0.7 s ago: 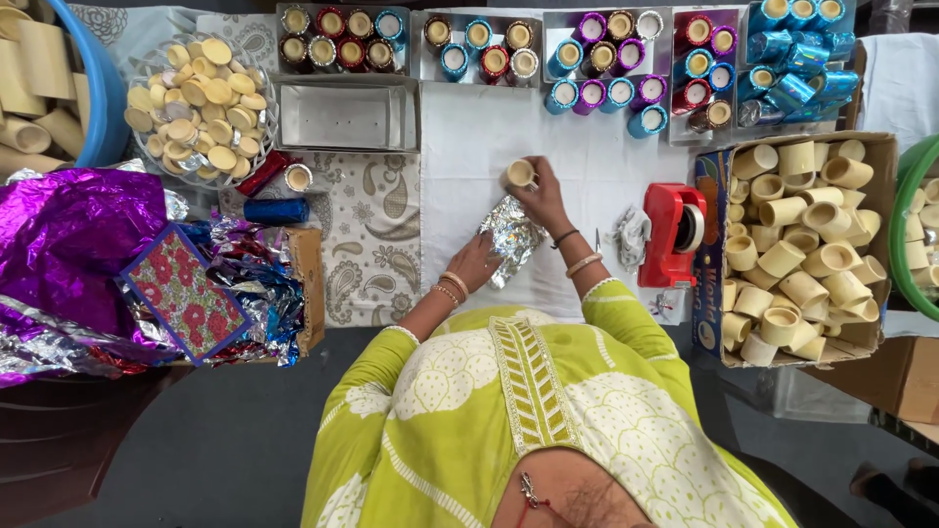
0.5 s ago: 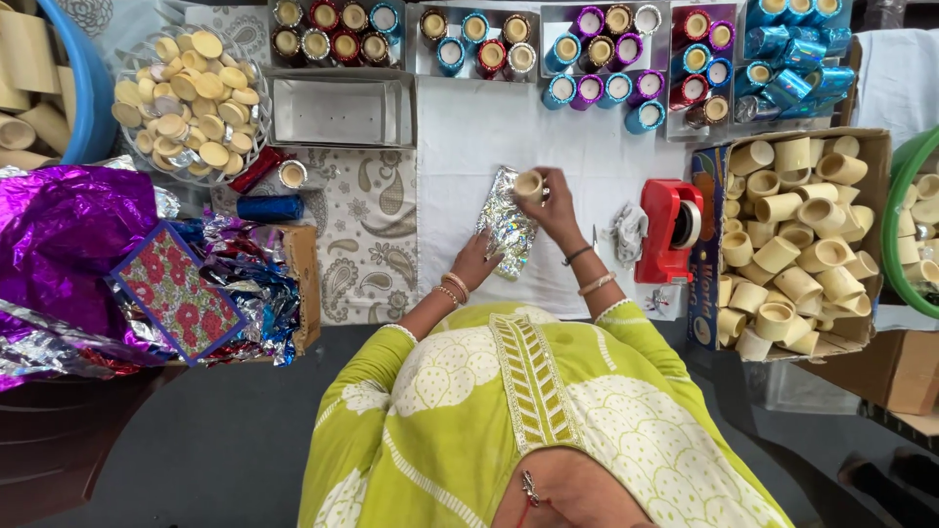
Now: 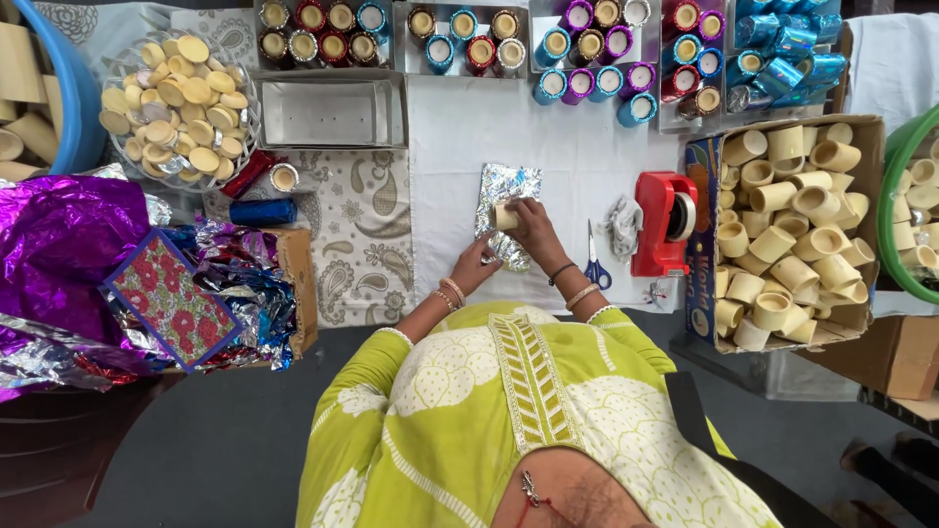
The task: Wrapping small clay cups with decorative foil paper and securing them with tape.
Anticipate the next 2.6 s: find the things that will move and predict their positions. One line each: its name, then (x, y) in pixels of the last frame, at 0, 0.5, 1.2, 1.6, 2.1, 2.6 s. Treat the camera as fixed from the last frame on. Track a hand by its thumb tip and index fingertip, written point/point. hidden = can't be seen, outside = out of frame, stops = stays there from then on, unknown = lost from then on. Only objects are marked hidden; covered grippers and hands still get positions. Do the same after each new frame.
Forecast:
left hand: (502, 261)/(493, 228) (506, 177)/(490, 147) (501, 218)/(507, 212) (501, 218)/(504, 218) stops
right hand: (506, 231)/(509, 207) (510, 230)/(509, 202) (513, 224)/(554, 185) (523, 228)/(525, 203) (524, 223)/(522, 216) (520, 239)/(518, 224)

